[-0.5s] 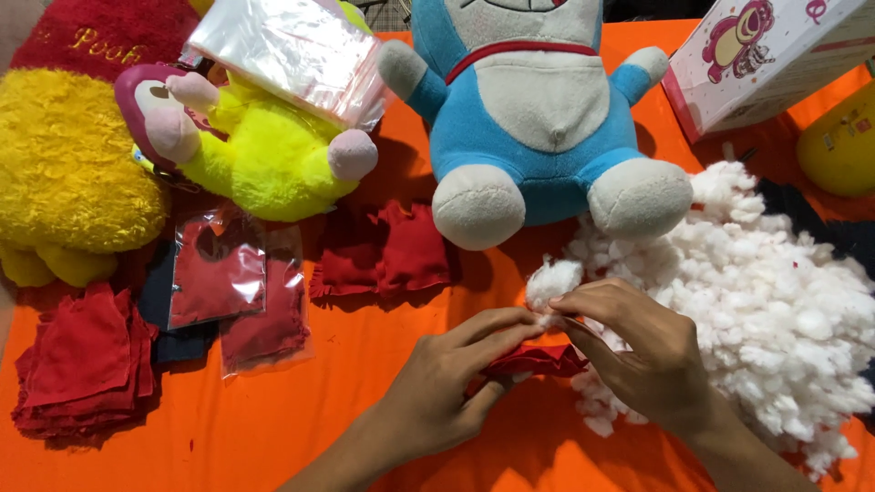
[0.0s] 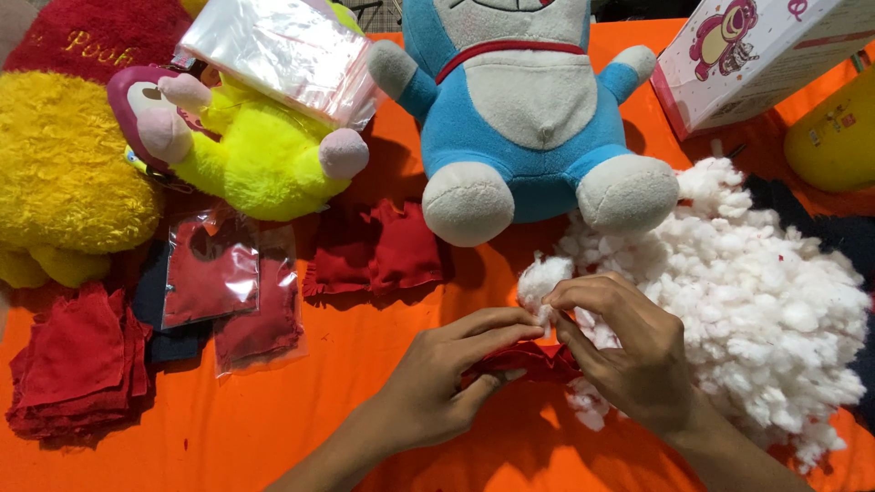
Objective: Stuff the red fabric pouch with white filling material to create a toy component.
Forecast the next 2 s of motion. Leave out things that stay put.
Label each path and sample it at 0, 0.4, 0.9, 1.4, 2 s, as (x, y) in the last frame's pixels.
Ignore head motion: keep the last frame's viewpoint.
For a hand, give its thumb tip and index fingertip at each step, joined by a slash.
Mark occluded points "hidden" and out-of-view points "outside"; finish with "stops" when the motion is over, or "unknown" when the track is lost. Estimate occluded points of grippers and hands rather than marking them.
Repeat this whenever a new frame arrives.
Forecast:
red fabric pouch: (522, 361) (547, 394) (517, 357) (513, 356) (490, 333)
left hand: (503, 369)/(539, 327) (540, 401)/(566, 384) (511, 364)/(540, 340) (490, 367)/(539, 325) (489, 348)/(507, 309)
right hand: (546, 317)/(553, 303) (572, 290)/(580, 280) (573, 309)/(551, 277) (547, 331)/(532, 284) (541, 332)/(536, 314)

